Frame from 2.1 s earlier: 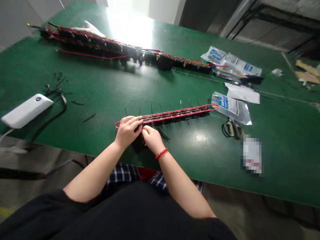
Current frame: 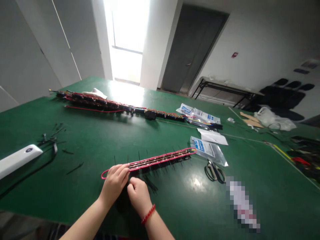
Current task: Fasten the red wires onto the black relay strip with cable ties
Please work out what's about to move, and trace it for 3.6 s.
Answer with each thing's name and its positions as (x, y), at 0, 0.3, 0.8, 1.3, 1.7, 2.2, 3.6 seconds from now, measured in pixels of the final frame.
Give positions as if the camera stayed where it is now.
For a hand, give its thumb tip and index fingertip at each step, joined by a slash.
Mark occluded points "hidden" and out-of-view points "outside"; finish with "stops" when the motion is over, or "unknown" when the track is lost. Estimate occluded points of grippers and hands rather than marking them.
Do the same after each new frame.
black relay strip with red wires and cable ties: (150, 162) (152, 161) (153, 162) (153, 162) (155, 162) (157, 157) (143, 118)
left hand: (127, 173)/(131, 170) (128, 172)/(134, 168) (127, 170)/(131, 168) (127, 170)/(130, 168) (150, 167)/(150, 158) (154, 165)/(150, 159) (137, 123)/(138, 116)
right hand: (132, 185)/(134, 189) (131, 187)/(134, 190) (130, 176)/(131, 180) (129, 181)/(130, 188) (182, 153)/(179, 159) (179, 152)/(177, 159) unknown

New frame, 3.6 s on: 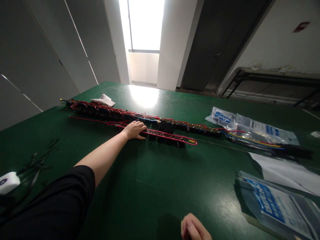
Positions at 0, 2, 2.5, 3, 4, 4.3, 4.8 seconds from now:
black relay strip with red wires and cable ties: (153, 134) (143, 136) stops
black relay strip with loose red wires: hidden (101, 113) (99, 112) (88, 107) hidden hidden hidden
left hand: (145, 139)/(146, 128) (124, 124)/(127, 118) (123, 122)/(126, 111) (111, 110)/(115, 102) unknown

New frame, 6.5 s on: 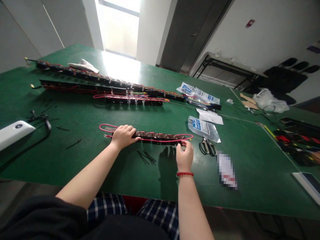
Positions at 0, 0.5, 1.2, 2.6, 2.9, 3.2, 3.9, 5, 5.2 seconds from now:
black relay strip with loose red wires: (149, 137) (148, 137) (153, 131) (153, 126) (152, 127) (154, 127) (155, 129) (154, 128) (152, 128)
bunch of black cable ties: (146, 157) (146, 157) (146, 157) (146, 157) (146, 157) (146, 157) (150, 155) (144, 142) (144, 142)
left hand: (140, 138)/(134, 133) (140, 137)/(134, 133) (134, 126)/(132, 121) (126, 116)/(124, 113) (125, 112)/(123, 115) (123, 109)/(122, 110) (148, 152)/(147, 152) (138, 129)/(136, 120) (136, 131)/(133, 123)
right hand: (179, 144)/(181, 142) (163, 132)/(164, 134) (170, 128)/(171, 131) (172, 127)/(173, 131) (172, 128)/(172, 131) (172, 127)/(172, 130) (171, 127)/(171, 129) (171, 127)/(171, 130) (171, 126)/(172, 127)

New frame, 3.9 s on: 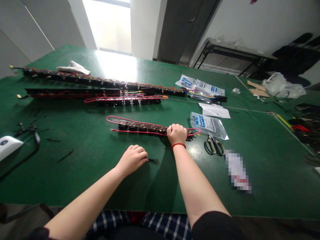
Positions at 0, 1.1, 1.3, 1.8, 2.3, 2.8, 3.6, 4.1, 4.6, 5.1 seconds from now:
black relay strip with loose red wires: (153, 130) (151, 130) (149, 130) (143, 127) (151, 117) (152, 114) (157, 115) (157, 116) (159, 124) (159, 126)
bunch of black cable ties: (149, 161) (142, 145) stops
left hand: (146, 158)/(146, 157) (134, 133)/(131, 123) (132, 134)/(128, 126) (126, 134)/(119, 128) (136, 121)/(131, 116) (124, 105)/(126, 106) (124, 109)/(128, 109) (128, 108)/(128, 112) (129, 109)/(129, 116) (131, 112)/(130, 117)
right hand: (170, 126)/(171, 129) (170, 127)/(171, 130) (170, 126)/(172, 126) (170, 125)/(173, 121) (171, 125)/(174, 121) (168, 120)/(169, 117) (140, 112)/(144, 114) (140, 112)/(143, 115) (142, 120)/(144, 120) (144, 142)/(143, 137)

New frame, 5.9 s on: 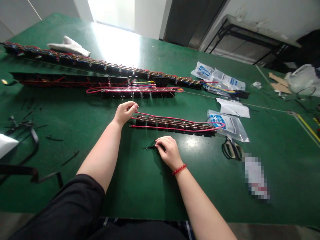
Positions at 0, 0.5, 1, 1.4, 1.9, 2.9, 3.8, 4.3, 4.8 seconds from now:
single black cable tie: (154, 142) (158, 140) stops
left hand: (137, 106)/(138, 107) (155, 140)/(157, 139) (159, 140)/(158, 141) (159, 141)/(160, 142) (158, 141)/(159, 140) (157, 141)/(159, 139) (157, 146)/(161, 139) (157, 143)/(159, 139) (157, 139)/(158, 137)
right hand: (157, 145)/(156, 146) (161, 142)/(158, 142) stops

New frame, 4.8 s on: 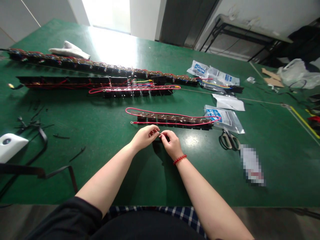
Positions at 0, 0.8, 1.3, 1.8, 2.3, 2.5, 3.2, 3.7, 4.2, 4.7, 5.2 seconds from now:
single black cable tie: (160, 135) (159, 136) (159, 136) (157, 131) (143, 113) (142, 114) (145, 113) (146, 113) (145, 110) (143, 111) (138, 115)
left hand: (158, 133)/(159, 132) (136, 119)/(135, 116) (138, 116)/(137, 108) (139, 116)/(138, 112) (139, 117)/(138, 111) (139, 117)/(138, 111) (133, 112)/(138, 111) (133, 112)/(138, 108) (132, 113)/(138, 110) (135, 111)/(138, 109) (136, 108)/(139, 111)
right hand: (162, 135)/(160, 136) (162, 135)/(161, 137) (163, 135)/(162, 138) (166, 128)/(164, 129) (146, 113)/(144, 112) (146, 114)/(144, 113) (149, 113)/(147, 110) (150, 112)/(148, 109) (148, 111)/(146, 110) (146, 112)/(144, 111) (141, 116)/(140, 117)

